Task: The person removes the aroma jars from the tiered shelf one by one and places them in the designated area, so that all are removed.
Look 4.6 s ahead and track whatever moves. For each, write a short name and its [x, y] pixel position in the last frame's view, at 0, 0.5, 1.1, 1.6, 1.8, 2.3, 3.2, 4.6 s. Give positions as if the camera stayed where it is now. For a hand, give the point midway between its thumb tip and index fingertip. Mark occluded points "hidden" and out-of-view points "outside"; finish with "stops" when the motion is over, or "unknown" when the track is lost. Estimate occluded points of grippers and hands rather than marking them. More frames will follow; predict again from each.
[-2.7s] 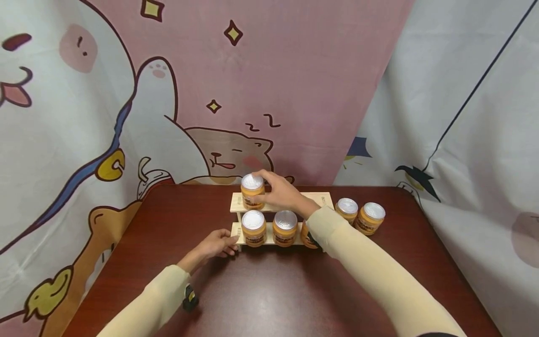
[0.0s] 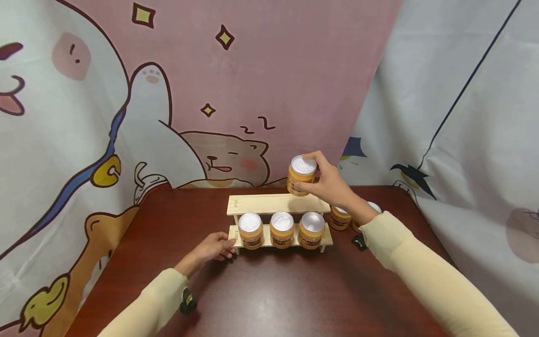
orange jar with white lid: [302, 175] [326, 171] [344, 179] [350, 184] [352, 186] [356, 194] [354, 204] [353, 217]
right hand: [305, 172] [329, 167] [349, 172] [355, 179] [357, 182] [361, 189] [359, 199] [358, 212]

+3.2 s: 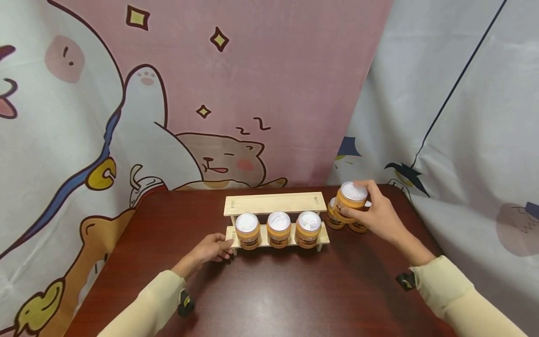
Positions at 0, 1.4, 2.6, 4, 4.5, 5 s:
orange jar with white lid: [349, 202] [349, 215] [347, 226] [344, 234] stops
right hand: [354, 197] [353, 211] [351, 222] [347, 231] stops

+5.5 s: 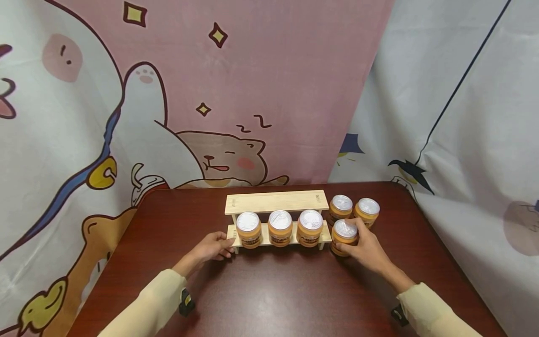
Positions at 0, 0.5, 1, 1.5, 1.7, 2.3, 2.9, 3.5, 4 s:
right hand: [348, 234] [347, 234] [349, 235] [350, 237] [350, 237] [350, 237] [347, 227] [320, 220] [310, 227]

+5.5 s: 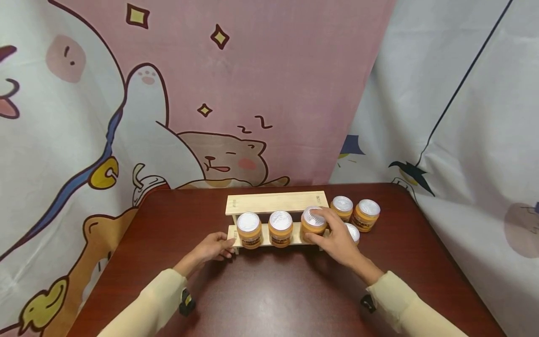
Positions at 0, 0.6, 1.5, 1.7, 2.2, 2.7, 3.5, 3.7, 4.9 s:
orange jar with white lid: [313, 226] [326, 221] [352, 219] [360, 218] [369, 220] [380, 222] [387, 230] [386, 231] [376, 234]
right hand: [313, 225] [326, 221] [354, 218] [361, 217] [372, 220] [383, 220] [391, 227] [389, 229] [378, 232]

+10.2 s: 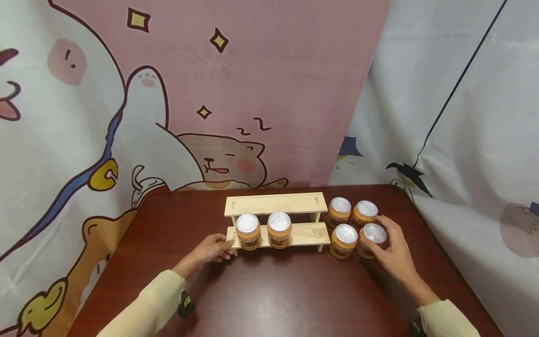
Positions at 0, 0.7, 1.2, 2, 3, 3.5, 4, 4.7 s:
orange jar with white lid: [279, 230] [279, 230] [279, 230] [279, 230] [279, 230] [281, 228] [286, 226] [300, 225]
right hand: [377, 229] [340, 207] [299, 216] [281, 228] [279, 231] [281, 229] [287, 226] [301, 225]

